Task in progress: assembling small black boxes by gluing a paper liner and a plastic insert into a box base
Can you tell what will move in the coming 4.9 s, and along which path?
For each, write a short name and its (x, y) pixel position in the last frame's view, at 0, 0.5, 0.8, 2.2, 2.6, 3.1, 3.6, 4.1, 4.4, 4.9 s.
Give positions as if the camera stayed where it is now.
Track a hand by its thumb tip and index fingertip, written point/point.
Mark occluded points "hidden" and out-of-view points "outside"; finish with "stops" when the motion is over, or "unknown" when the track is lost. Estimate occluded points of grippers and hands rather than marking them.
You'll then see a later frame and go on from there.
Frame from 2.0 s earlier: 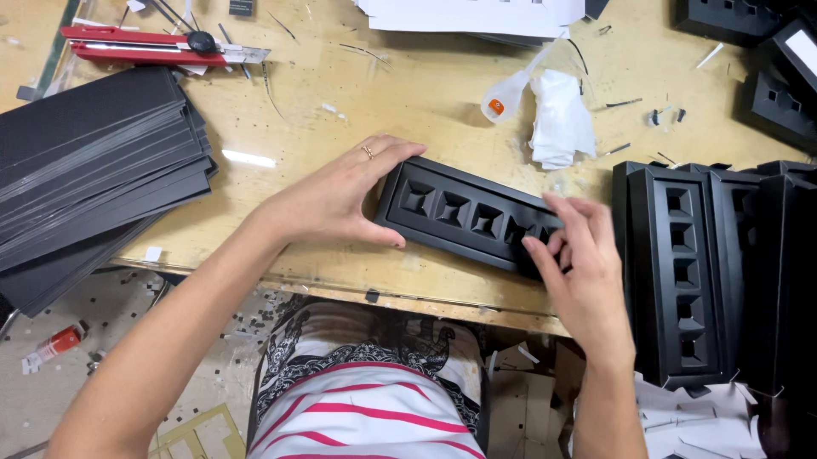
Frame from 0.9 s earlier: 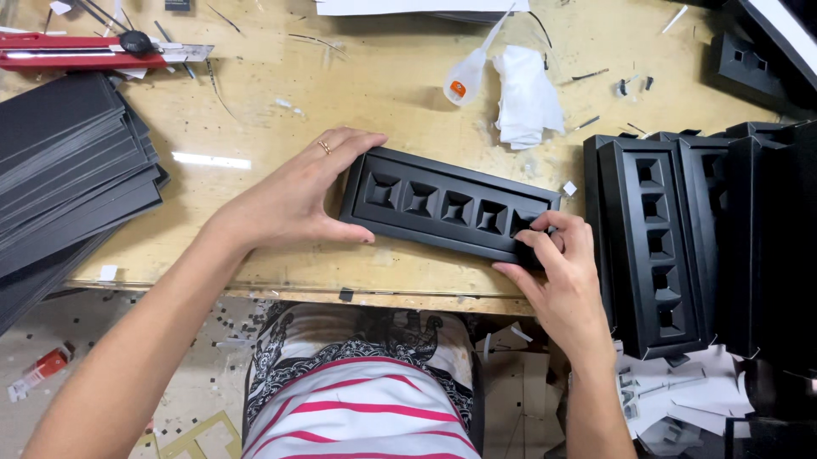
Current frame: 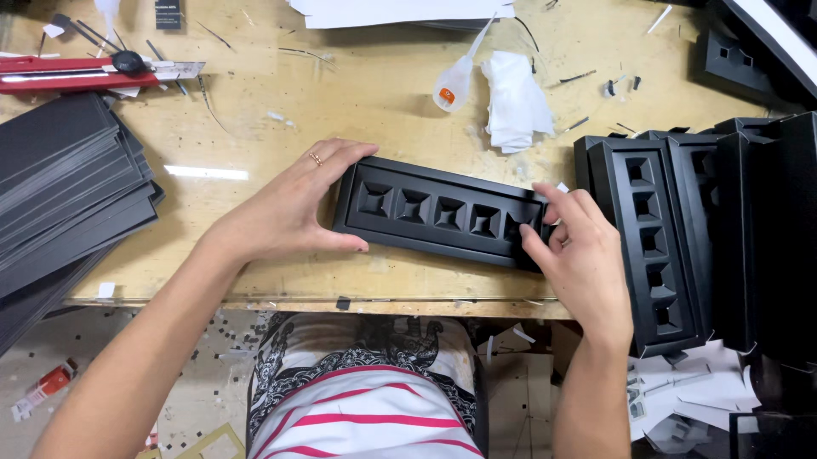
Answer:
black box with five-pocket insert: (446, 212) (444, 212) (445, 211) hidden (695, 258) stops
black box base with white liner: hidden hidden hidden outside outside (212, 61) (380, 199) (373, 199) stops
clear glue bottle with orange label: (453, 85) (453, 85) (453, 85) (453, 85) (453, 85) (508, 96) (488, 155) (457, 122) (474, 132) (475, 234)
left hand: (366, 251)/(377, 152) (367, 251)/(377, 150) (368, 249)/(377, 149) outside outside (260, 220)/(259, 211) (390, 325)/(370, 251) (395, 313)/(346, 215) (395, 311)/(343, 215) (392, 308)/(339, 215)
right hand: (529, 229)/(533, 188) (521, 214)/(532, 189) (490, 270)/(527, 169) unknown

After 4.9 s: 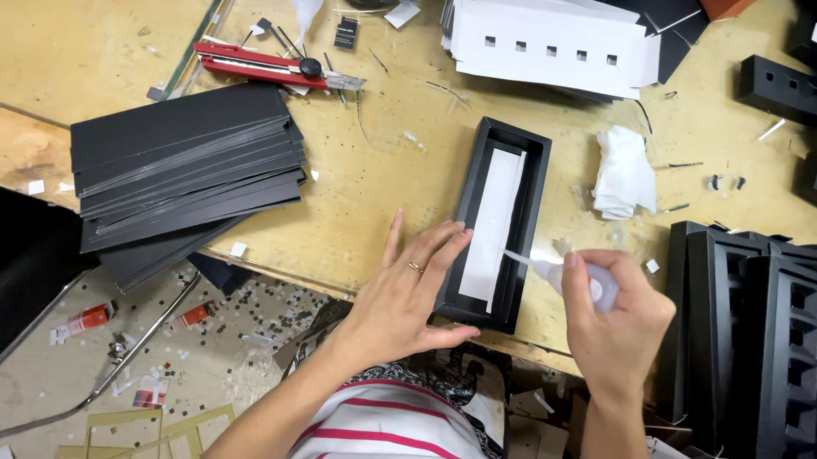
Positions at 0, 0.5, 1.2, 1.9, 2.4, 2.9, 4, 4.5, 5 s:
black box base with white liner: (494, 226) (495, 223) (500, 226) (495, 222) (493, 223) (498, 221) (509, 230) (523, 230) (520, 229)
clear glue bottle with orange label: (587, 283) (596, 306) (593, 130) stops
black insert with five square holes: hidden hidden hidden hidden hidden outside (519, 226) stops
left hand: (479, 332)/(467, 234) (479, 331)/(468, 234) (480, 332)/(476, 238) (482, 336)/(474, 226) (484, 339)/(476, 228) (485, 153)/(494, 112) (508, 133)/(514, 133) (513, 146)/(516, 135) (500, 146)/(509, 140)
right hand: (571, 255)/(573, 259) (582, 281)/(577, 287) (577, 134)/(591, 120) (804, 143)/outside unknown

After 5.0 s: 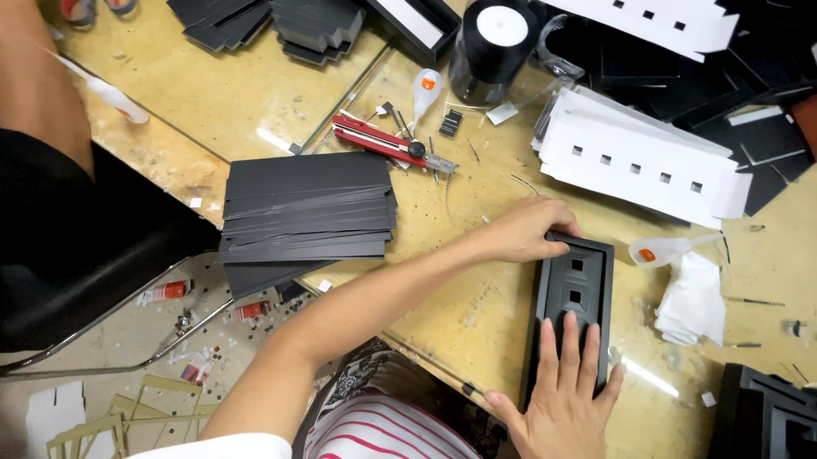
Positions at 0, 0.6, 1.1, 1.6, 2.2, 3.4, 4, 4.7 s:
black box base with white liner: (569, 329) (563, 343) (554, 353) (557, 357) (537, 352) stops
black insert with five square holes: (573, 329) (567, 343) (554, 355) (556, 356) (537, 350) stops
left hand: (565, 245)/(574, 240) (512, 269)/(493, 255) (478, 303)/(476, 282) (478, 304)/(511, 276) (514, 298)/(529, 264) (516, 283)/(545, 264) stops
right hand: (486, 390)/(549, 323) (561, 428)/(629, 407) (606, 449)/(645, 400) (613, 444)/(635, 412) (550, 448)/(576, 426) (537, 383)/(534, 357) (538, 351)/(533, 327) (540, 309)/(535, 294)

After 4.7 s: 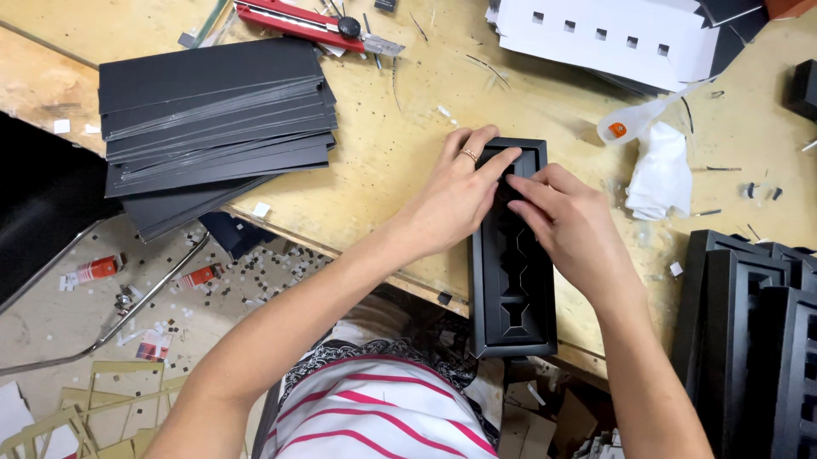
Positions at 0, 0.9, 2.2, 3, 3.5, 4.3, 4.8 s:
black box base with white liner: (513, 247) (514, 249) (558, 263) (545, 276) (538, 240) (485, 246) (500, 252)
black insert with five square holes: (513, 245) (514, 246) (558, 263) (545, 276) (540, 239) (487, 245) (502, 251)
left hand: (489, 185)/(514, 153) (482, 184)/(511, 154) (460, 297)/(473, 203) (466, 358)/(450, 271) (473, 361)/(475, 261) (506, 311)/(534, 265) (461, 285)/(472, 205)
right hand: (515, 202)/(509, 187) (512, 196)/(508, 189) (485, 290)/(492, 257) (457, 332)/(481, 318) (513, 349)/(522, 328) (526, 323)/(552, 301) (549, 280)/(552, 258)

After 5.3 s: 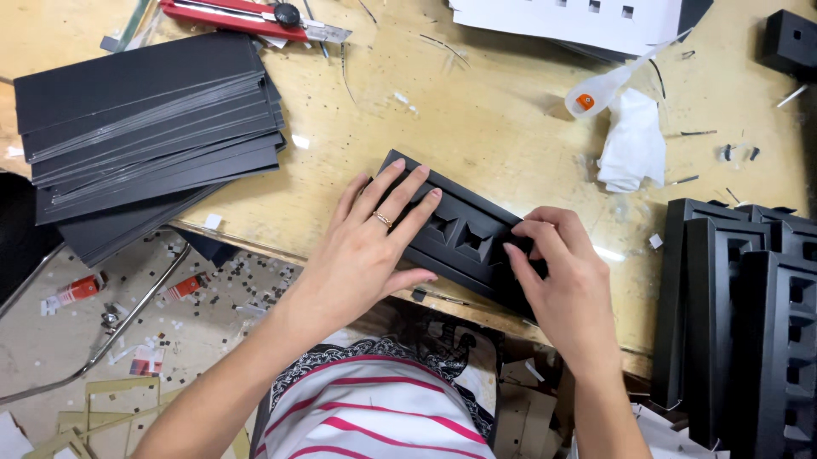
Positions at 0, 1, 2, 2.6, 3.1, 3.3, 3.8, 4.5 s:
black box base with white liner: (467, 238) (482, 237) (496, 240) (502, 254) (507, 247) (506, 250) (499, 224) (477, 212)
black insert with five square holes: (471, 238) (484, 237) (497, 240) (503, 253) (509, 247) (509, 250) (499, 221) (479, 210)
left hand: (432, 274)/(437, 195) (440, 280)/(439, 193) (450, 287)/(445, 209) (422, 299)/(419, 198) (426, 300)/(417, 202) (428, 302)/(417, 202) (433, 324)/(433, 279) (478, 319)/(481, 285)
right hand: (516, 245)/(518, 239) (458, 282)/(477, 246) (462, 235)/(468, 196) (456, 297)/(467, 253) (427, 297)/(439, 253) (427, 298)/(435, 263) (466, 330)/(465, 297) (521, 315)/(529, 287)

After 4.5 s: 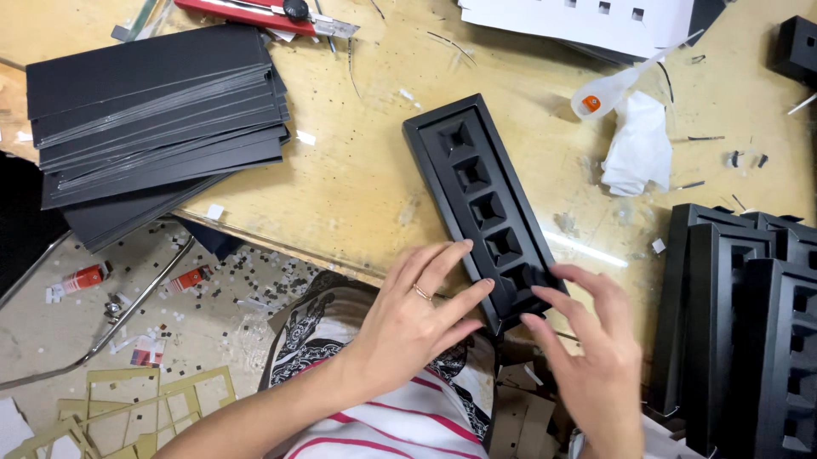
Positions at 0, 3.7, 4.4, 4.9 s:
black box base with white liner: (483, 212) outside stops
black insert with five square holes: (485, 210) outside stops
right hand: (525, 315)/(534, 288) outside outside outside

